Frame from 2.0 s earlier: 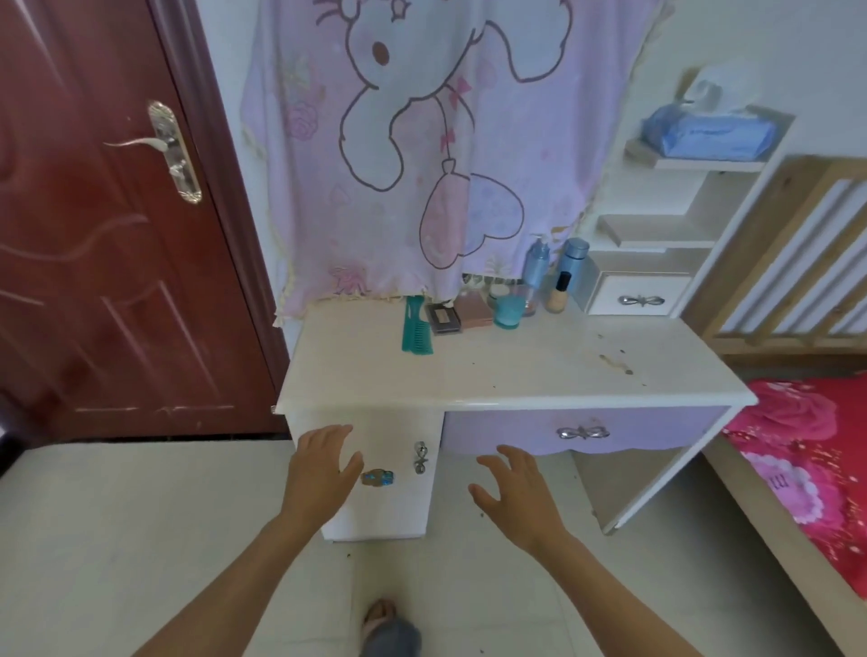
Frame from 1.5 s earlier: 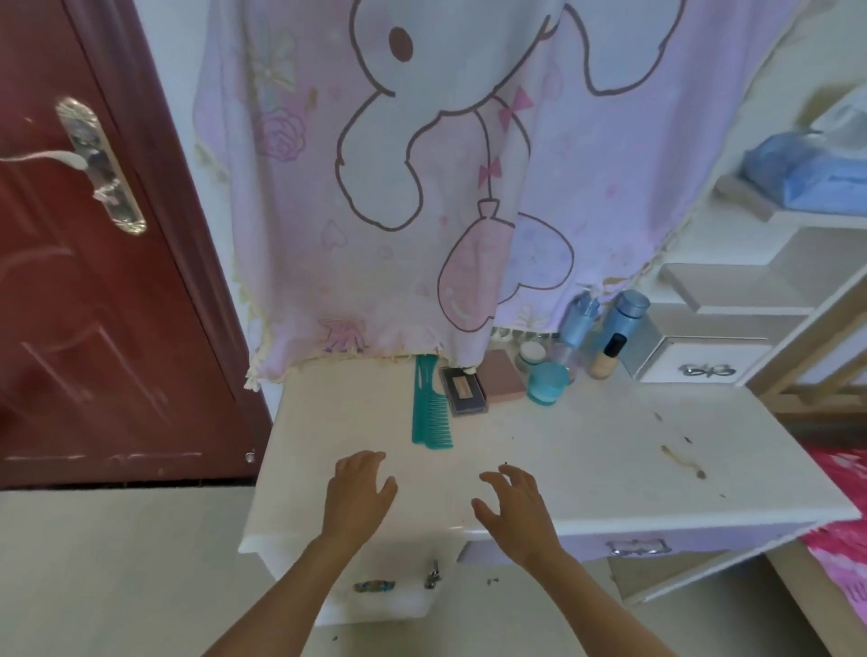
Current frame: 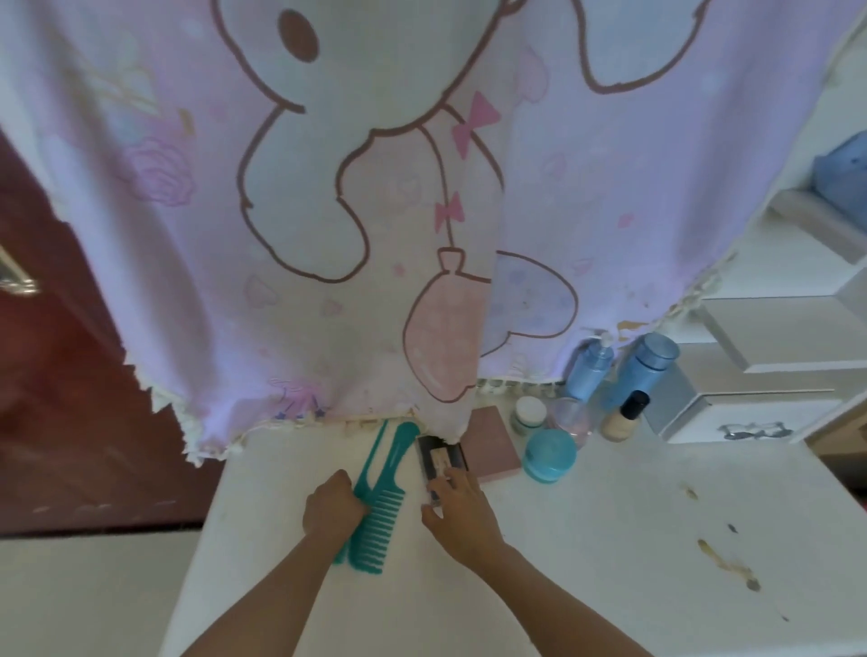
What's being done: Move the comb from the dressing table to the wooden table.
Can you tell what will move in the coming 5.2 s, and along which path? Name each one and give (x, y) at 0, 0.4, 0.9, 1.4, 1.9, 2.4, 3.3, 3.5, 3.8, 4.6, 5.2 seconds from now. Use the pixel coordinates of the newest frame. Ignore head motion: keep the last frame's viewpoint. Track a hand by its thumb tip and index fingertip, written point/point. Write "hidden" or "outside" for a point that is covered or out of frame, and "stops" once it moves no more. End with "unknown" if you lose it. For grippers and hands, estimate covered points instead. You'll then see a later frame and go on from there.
teal tail comb: (362, 484) (329, 513) (260, 533) (235, 546) outside hidden hidden hidden hidden hidden hidden
teal wide-tooth comb: (385, 497) (359, 512) (368, 479) (367, 505) (304, 535) outside hidden hidden hidden hidden hidden
left hand: (363, 506)/(352, 497) (334, 534)/(312, 527) (261, 555)/(236, 557) (244, 564)/(226, 581) outside unknown
right hand: (422, 499)/(425, 477) (366, 515)/(368, 484) (362, 508)/(362, 489) (366, 537)/(384, 499) (338, 568)/(311, 512) outside unknown

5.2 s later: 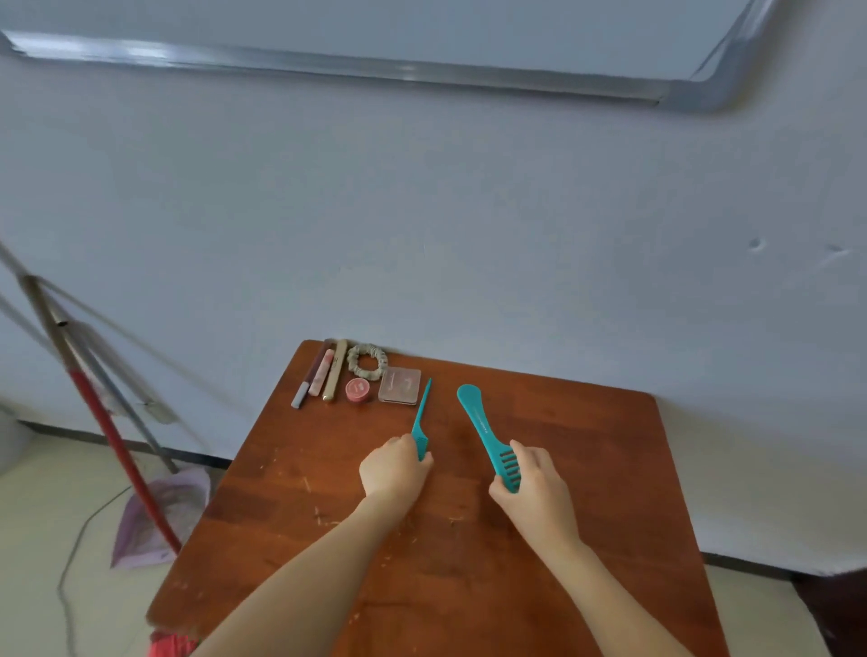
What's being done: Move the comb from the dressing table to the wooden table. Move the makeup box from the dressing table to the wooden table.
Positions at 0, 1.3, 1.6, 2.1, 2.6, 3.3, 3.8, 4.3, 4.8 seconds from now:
teal wide-tooth comb: (490, 439) (443, 404) (450, 426) stops
left hand: (428, 445)/(412, 448) (330, 446)/(339, 428) (330, 447)/(338, 436) (470, 558)/(493, 527) unknown
right hand: (492, 473)/(510, 433) (433, 421)/(465, 402) (458, 456)/(484, 437) outside unknown

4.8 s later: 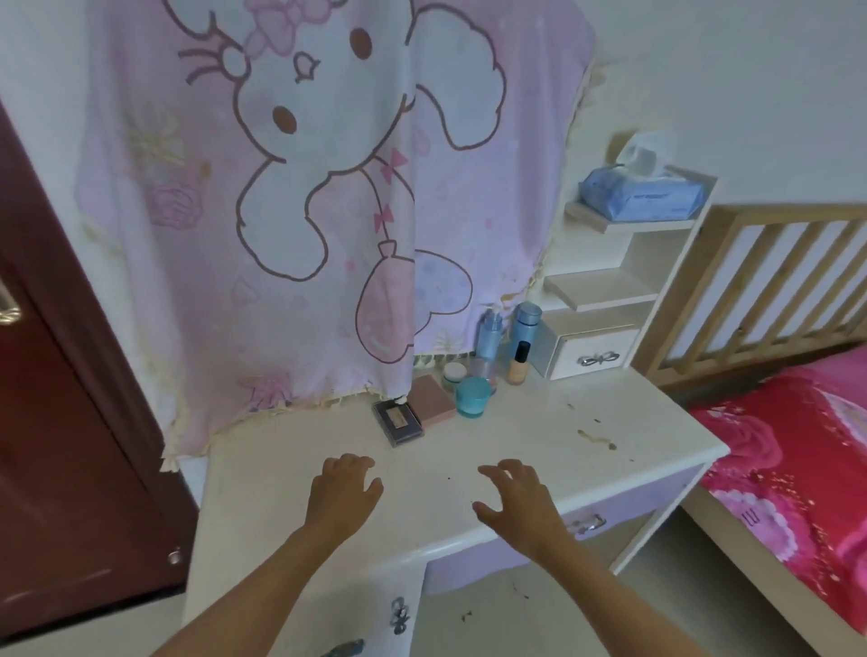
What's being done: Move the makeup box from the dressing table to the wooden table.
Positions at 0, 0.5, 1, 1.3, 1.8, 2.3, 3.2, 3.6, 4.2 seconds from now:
dark makeup palette with clear lid: (398, 420) (395, 413) (367, 425) (343, 447) (331, 454) (279, 571) hidden hidden hidden
pink makeup box: (429, 400) (429, 400) (427, 394) (423, 396) (414, 412) (335, 486) hidden hidden hidden
left hand: (375, 472)/(372, 455) (409, 432)/(410, 414) (397, 462)/(389, 460) (373, 495)/(349, 465) (346, 470)/(302, 449) (302, 586)/(228, 601) unknown
right hand: (470, 496)/(475, 457) (446, 441)/(450, 422) (422, 411)/(420, 401) (409, 421)/(421, 400) (405, 436)/(422, 399) (359, 512)/(331, 463) unknown

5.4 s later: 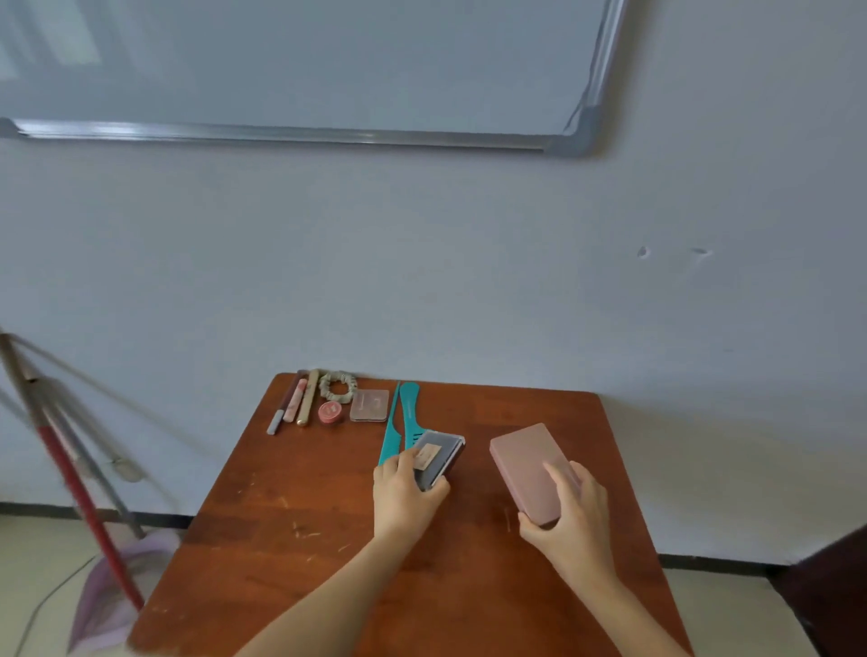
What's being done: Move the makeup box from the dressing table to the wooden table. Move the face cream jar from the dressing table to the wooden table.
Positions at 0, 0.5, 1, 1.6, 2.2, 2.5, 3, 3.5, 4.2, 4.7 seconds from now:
dark makeup palette with clear lid: (432, 458) (440, 415) (434, 402) (437, 405) (437, 405) (437, 405) (437, 405) (437, 405) hidden hidden
pink makeup box: (532, 471) (523, 433) (505, 414) (481, 400) (479, 408) (479, 408) (479, 408) (479, 408) hidden hidden
left hand: (441, 473)/(414, 441) (454, 424)/(422, 407) (453, 411)/(418, 397) (360, 477)/(332, 458) (420, 408)/(397, 371) (455, 391)/(441, 349) (540, 551)/(562, 486) outside unknown
right hand: (516, 515)/(548, 461) (511, 469)/(531, 426) (494, 446)/(513, 412) (461, 429)/(485, 402) (510, 408)/(527, 383) (578, 429)/(607, 400) outside unknown

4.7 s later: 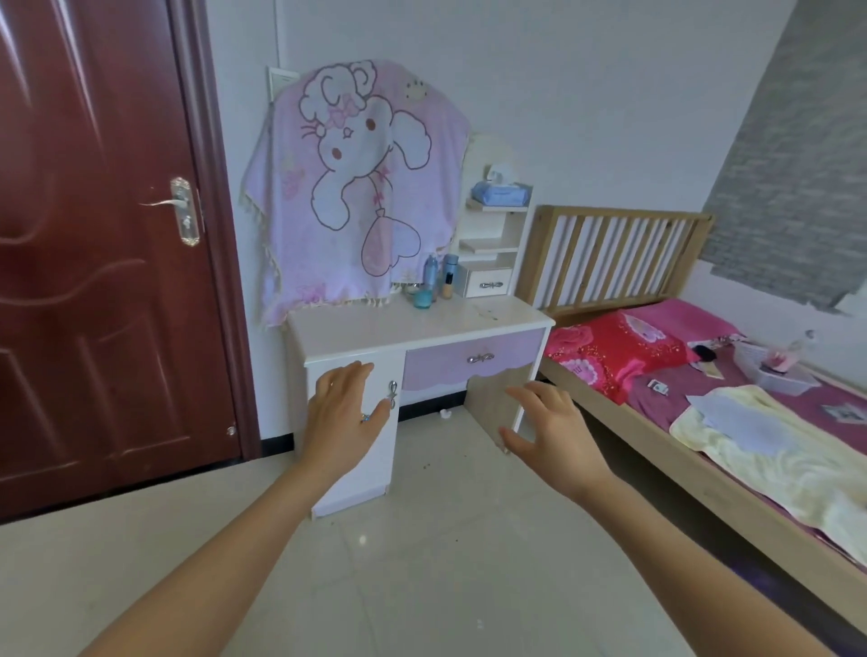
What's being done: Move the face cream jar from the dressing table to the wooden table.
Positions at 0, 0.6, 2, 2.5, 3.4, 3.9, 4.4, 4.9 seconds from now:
teal cream jar: (423, 298) (423, 298) (423, 298) (423, 298) (420, 297) (387, 300) (385, 301) (392, 321)
left hand: (382, 397)/(367, 360) (408, 343)/(398, 324) (418, 289)/(408, 283) (405, 299)/(393, 292) (425, 303)/(412, 295) (393, 306)/(375, 297) (390, 308)/(370, 298) (395, 326)/(376, 320)
right hand: (499, 427)/(504, 382) (485, 358)/(487, 334) (469, 282)/(468, 271) (444, 291)/(439, 285) (434, 292)/(430, 289) (408, 299)/(396, 294) (397, 294)/(381, 286) (403, 305)/(383, 296)

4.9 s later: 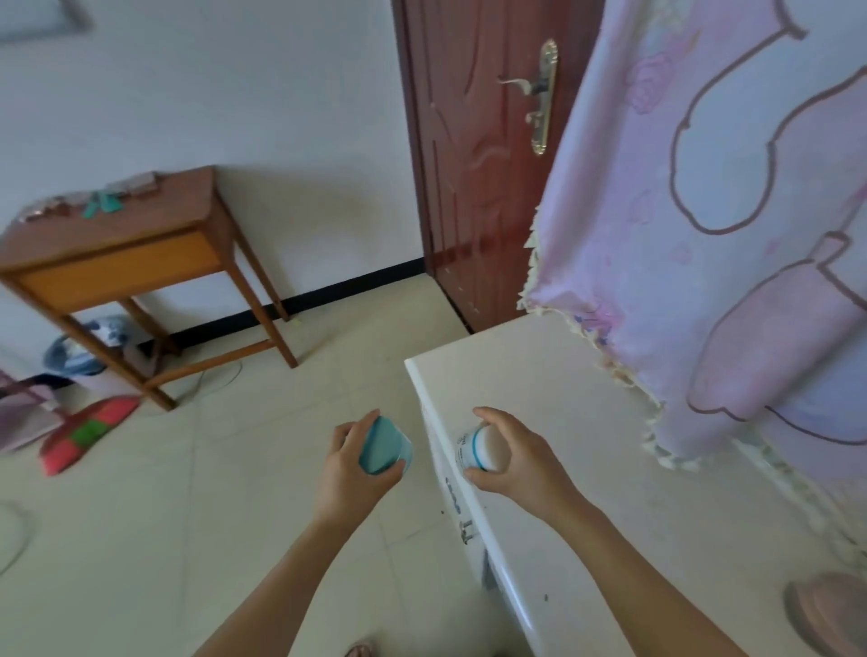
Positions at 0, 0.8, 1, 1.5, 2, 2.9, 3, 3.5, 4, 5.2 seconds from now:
teal cream jar: (385, 446) outside outside outside outside (15, 233) (34, 216) (118, 208) (151, 178) (168, 173)
small white cream jar: (484, 448) (35, 478) outside outside outside (77, 214) (96, 202) (154, 187) (173, 176) (183, 167)
left hand: (401, 461)/(378, 409) outside outside outside outside (21, 234)/(8, 213) (41, 218)/(26, 198) (123, 207)/(114, 192) (154, 176)/(150, 164) (144, 175)/(135, 171)
right hand: (461, 467)/(468, 407) (33, 510)/(18, 465) outside outside outside (71, 225)/(72, 205) (90, 212)/(91, 193) (146, 194)/(149, 178) (164, 179)/(172, 169) (178, 172)/(183, 159)

